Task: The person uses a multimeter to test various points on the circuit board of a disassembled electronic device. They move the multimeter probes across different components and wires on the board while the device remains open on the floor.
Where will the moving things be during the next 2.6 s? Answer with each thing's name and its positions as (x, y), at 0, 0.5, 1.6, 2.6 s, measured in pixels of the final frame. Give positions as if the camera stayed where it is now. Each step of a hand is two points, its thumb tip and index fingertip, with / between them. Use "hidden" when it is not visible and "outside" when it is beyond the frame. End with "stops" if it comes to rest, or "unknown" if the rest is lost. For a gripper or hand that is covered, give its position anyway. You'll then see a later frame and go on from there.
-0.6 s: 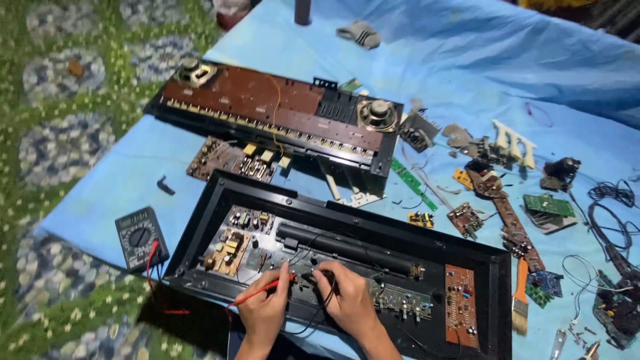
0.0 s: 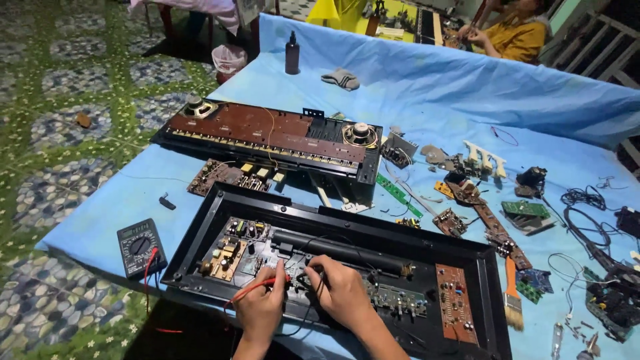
red multimeter probe: (262, 285) (255, 282) (250, 275) (265, 261)
black multimeter probe: (320, 280) (315, 275) (321, 271) (338, 261)
left hand: (280, 272)/(282, 266) (277, 267)/(278, 280) (273, 260)/(277, 275) (289, 246)/(288, 263)
right hand: (309, 272)/(312, 266) (308, 270)/(311, 265) (315, 264)/(319, 257) (324, 251)/(325, 249)

